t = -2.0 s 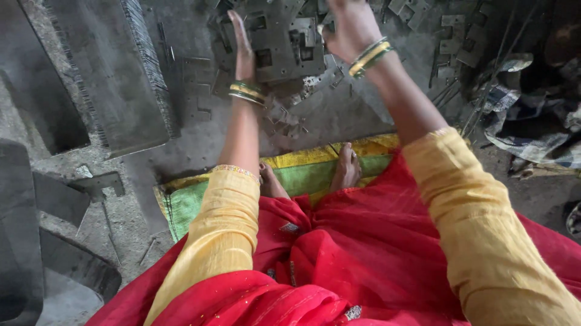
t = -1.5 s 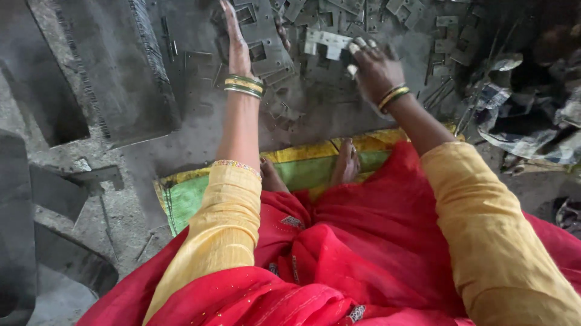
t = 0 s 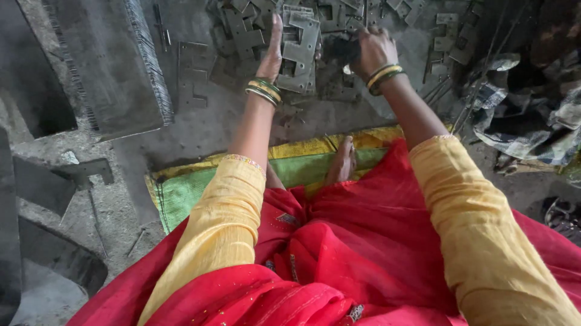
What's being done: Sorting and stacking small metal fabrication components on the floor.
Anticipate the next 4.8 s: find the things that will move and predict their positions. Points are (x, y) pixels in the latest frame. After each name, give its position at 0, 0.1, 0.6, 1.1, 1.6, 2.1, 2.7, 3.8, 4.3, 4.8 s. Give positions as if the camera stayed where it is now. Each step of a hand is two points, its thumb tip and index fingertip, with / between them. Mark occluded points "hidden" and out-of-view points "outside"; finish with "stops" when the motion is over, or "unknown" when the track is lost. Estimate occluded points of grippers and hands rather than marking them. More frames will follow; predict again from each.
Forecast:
stack of notched metal plates: (298, 52) (297, 50) (301, 46) (296, 45) (301, 34) (299, 51) (310, 43) (306, 49) stops
small black magnet: (341, 50) (344, 47) (328, 88) (377, 8) outside outside hidden outside hidden hidden
left hand: (274, 31)/(273, 12) (275, 30)/(276, 11) (259, 26)/(264, 7) (280, 19)/(285, 15) (284, 15)/(304, 20) (281, 29)/(306, 40) (280, 18)/(299, 18) (275, 28)/(304, 27) (297, 37)/(312, 36) (283, 35)/(297, 33)
right hand: (355, 58)/(364, 32) (355, 58)/(361, 31) (340, 100)/(331, 78) (372, 25)/(363, 21) (386, 13)/outside outside (370, 21)/outside (364, 4)/outside (474, 5)/(476, 18) (373, 39)/(381, 17)

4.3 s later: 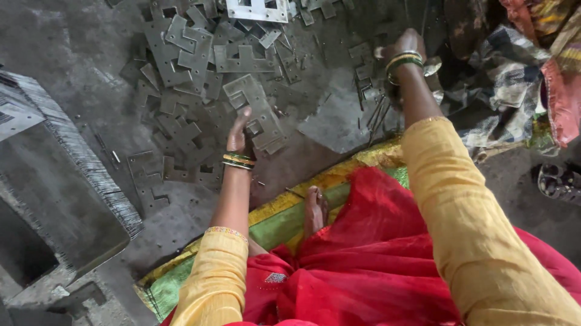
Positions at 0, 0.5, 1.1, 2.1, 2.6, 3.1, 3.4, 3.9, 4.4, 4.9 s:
stack of notched metal plates: (255, 113) (261, 110) (255, 109) (251, 102) (327, 119) (304, 118) (306, 121) (306, 122) (297, 126) (302, 117)
left hand: (245, 110)/(260, 103) (237, 108)/(251, 100) (230, 105)/(245, 97) (250, 104)/(254, 98) (316, 142)/(312, 121) (269, 107)/(267, 94) (263, 110)/(259, 91) (273, 109)/(256, 97) (259, 112)/(242, 88) unknown
right hand: (392, 35)/(400, 43) (315, 88)/(315, 69) (316, 121)/(324, 84) (301, 150)/(290, 131) (320, 140)/(327, 97) (314, 137)/(325, 94) (312, 137)/(328, 90) (319, 133)/(328, 95) (310, 136)/(308, 109) (307, 131)/(310, 101)

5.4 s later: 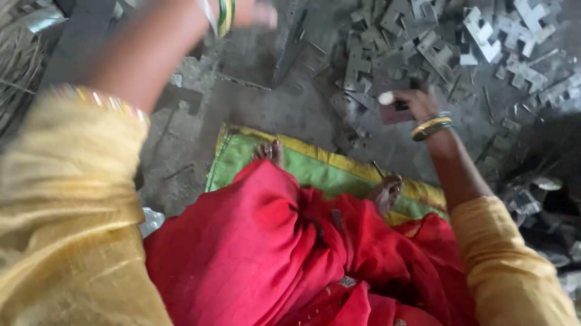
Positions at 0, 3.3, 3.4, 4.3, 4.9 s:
stack of notched metal plates: hidden hidden hidden (327, 76) (325, 45)
left hand: (274, 19)/(244, 14) (328, 49)/(328, 25) (326, 56)/(327, 34) (312, 79)/(318, 70) (325, 44)/(322, 49)
right hand: (395, 95)/(394, 87) (456, 101)/(469, 92) unknown

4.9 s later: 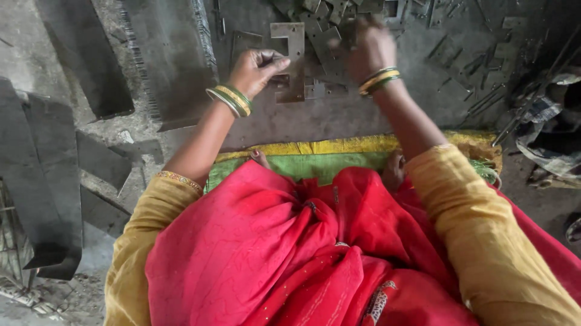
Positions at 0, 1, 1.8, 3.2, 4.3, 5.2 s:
stack of notched metal plates: (288, 62) (284, 59) (283, 60) (290, 66) (293, 77) (287, 72)
left hand: (287, 61)/(287, 66) (292, 55)/(274, 39) (290, 63)/(273, 40) (271, 61)/(269, 38) (298, 76)/(280, 60) (264, 40)/(284, 45)
right hand: (344, 42)/(351, 27) (369, 72)/(364, 56) (357, 74)/(349, 50) (394, 100)/(399, 85) (365, 40)/(356, 9) (348, 54)/(360, 21)

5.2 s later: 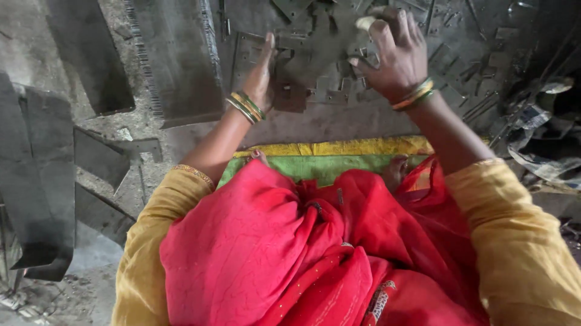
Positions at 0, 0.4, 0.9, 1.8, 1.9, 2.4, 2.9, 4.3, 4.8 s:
stack of notched metal plates: (292, 72) (294, 52) (299, 61) (247, 93) (244, 95) (272, 75) (284, 74) (288, 81) (304, 90)
small black magnet: hidden hidden (363, 25) hidden hidden hidden (383, 41) (335, 95) (359, 77)
left hand: (272, 39)/(290, 45) (278, 41)/(287, 36) (295, 49)/(293, 34) (245, 81)/(245, 73) (246, 81)/(245, 72) (275, 69)/(266, 55) (285, 64)/(280, 54) (262, 44)/(297, 59) (278, 50)/(283, 47)
right hand: (357, 58)/(371, 26) (366, 53)/(377, 30) (346, 39)/(357, 12) outside outside (373, 56)/(393, 43) (368, 52)/(381, 31) (339, 109)/(347, 80) (364, 56)/(380, 23)

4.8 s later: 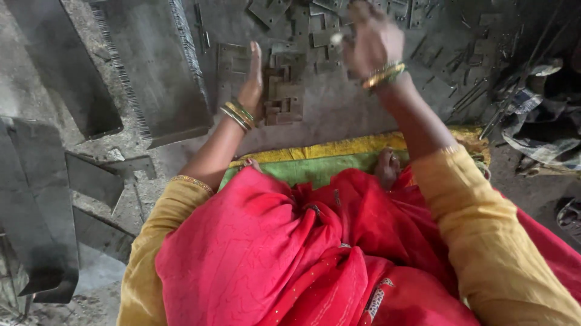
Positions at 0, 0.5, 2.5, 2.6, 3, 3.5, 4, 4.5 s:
stack of notched metal plates: (285, 86) (294, 78) (254, 84) (253, 79) (267, 86) (268, 86) (261, 81) (265, 83)
small black magnet: (335, 67) (360, 41) hidden hidden (327, 54) (345, 18) outside hidden
left hand: (253, 49)/(259, 47) (276, 49)/(285, 60) (249, 64)/(256, 70) (253, 61)/(261, 70) (263, 67)/(271, 65) (243, 58)/(258, 54) (252, 61)/(264, 60) (267, 68)/(271, 60)
right hand: (337, 46)/(348, 11) (352, 47)/(357, 28) unknown

